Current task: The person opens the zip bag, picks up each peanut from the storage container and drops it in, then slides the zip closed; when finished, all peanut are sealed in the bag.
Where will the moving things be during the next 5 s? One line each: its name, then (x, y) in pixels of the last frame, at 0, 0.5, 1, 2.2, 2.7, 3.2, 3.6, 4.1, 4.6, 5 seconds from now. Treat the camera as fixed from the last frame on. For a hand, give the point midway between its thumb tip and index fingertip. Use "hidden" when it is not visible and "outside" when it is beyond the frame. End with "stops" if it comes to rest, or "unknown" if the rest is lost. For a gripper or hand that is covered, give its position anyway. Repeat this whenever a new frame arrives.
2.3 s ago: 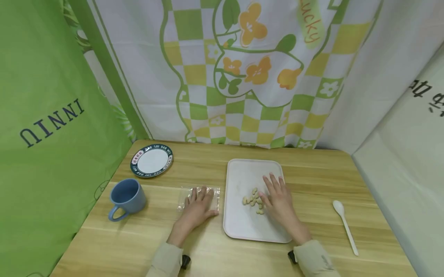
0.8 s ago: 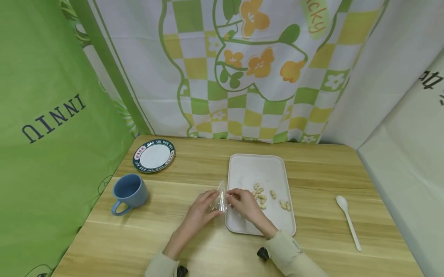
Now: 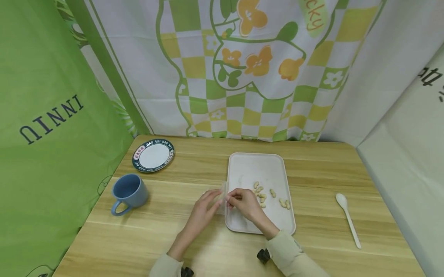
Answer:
left hand: (226, 195) (230, 194) (229, 195) (226, 198) (226, 196) (225, 197) (221, 192) (218, 201) (232, 199) (235, 199)

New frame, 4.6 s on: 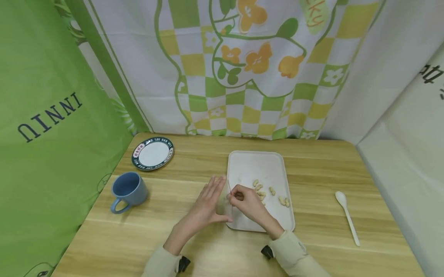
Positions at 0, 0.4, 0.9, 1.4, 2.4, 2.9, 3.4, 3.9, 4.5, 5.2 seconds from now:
clear zip bag: (222, 200) (223, 201) (223, 199) (223, 200) (217, 193) (215, 193) (215, 193) (216, 192) (219, 191) (221, 191)
pale peanut: (272, 191) (272, 191) (272, 191) (272, 191) (272, 191) (272, 191) (272, 190) (272, 188) (249, 180) (226, 186)
left hand: (231, 198) (234, 197) (234, 196) (235, 196) (226, 189) (224, 189) (224, 189) (224, 189) (228, 189) (230, 188)
right hand: (231, 197) (233, 198) (236, 194) (230, 198) (239, 183) (267, 180) (275, 185) (274, 184) (254, 176) (231, 185)

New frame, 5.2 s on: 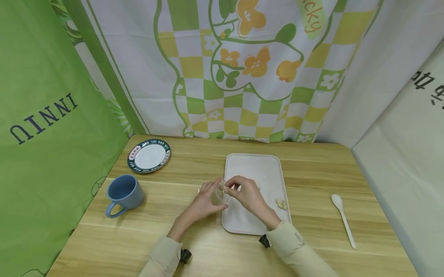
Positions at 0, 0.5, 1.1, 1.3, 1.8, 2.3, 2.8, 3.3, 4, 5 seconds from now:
pale peanut: (253, 185) (253, 185) (253, 185) (253, 185) (253, 185) (252, 185) (252, 184) (250, 182) (241, 181) (228, 188)
right hand: (229, 188) (228, 191) (244, 180) (252, 178) (257, 182) (255, 181) (254, 183) (251, 180) (244, 178) (232, 186)

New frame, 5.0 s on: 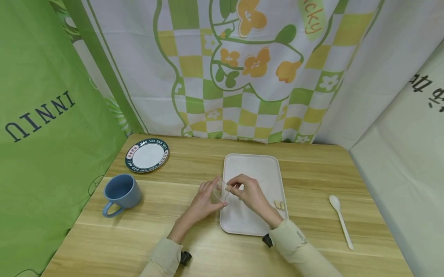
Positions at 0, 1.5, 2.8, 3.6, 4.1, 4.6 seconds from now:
right hand: (231, 186) (254, 179) (259, 189) (258, 188) stops

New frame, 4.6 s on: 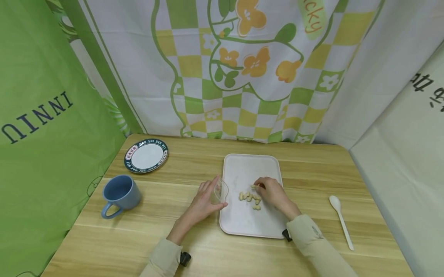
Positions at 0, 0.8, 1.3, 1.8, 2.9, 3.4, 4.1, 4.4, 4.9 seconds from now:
pale peanut: (253, 186) (241, 183) (234, 184) (232, 190) (228, 192) hidden hidden hidden hidden
right hand: (259, 185) (247, 183) (240, 185) (233, 189) (231, 192) (243, 185) (257, 190) (259, 194) (258, 197)

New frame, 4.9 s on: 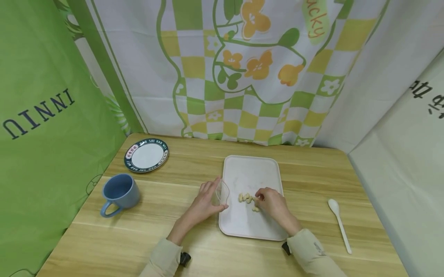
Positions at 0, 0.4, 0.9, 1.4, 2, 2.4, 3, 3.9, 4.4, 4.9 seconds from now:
pale peanut: (255, 199) (255, 199) (255, 199) (260, 196) (260, 193) (255, 194) (248, 192) (237, 193) (233, 193) (231, 195)
right hand: (258, 198) (257, 199) (259, 199) (263, 197) (262, 193) (258, 192) (252, 190) (239, 192) (236, 192) (233, 194)

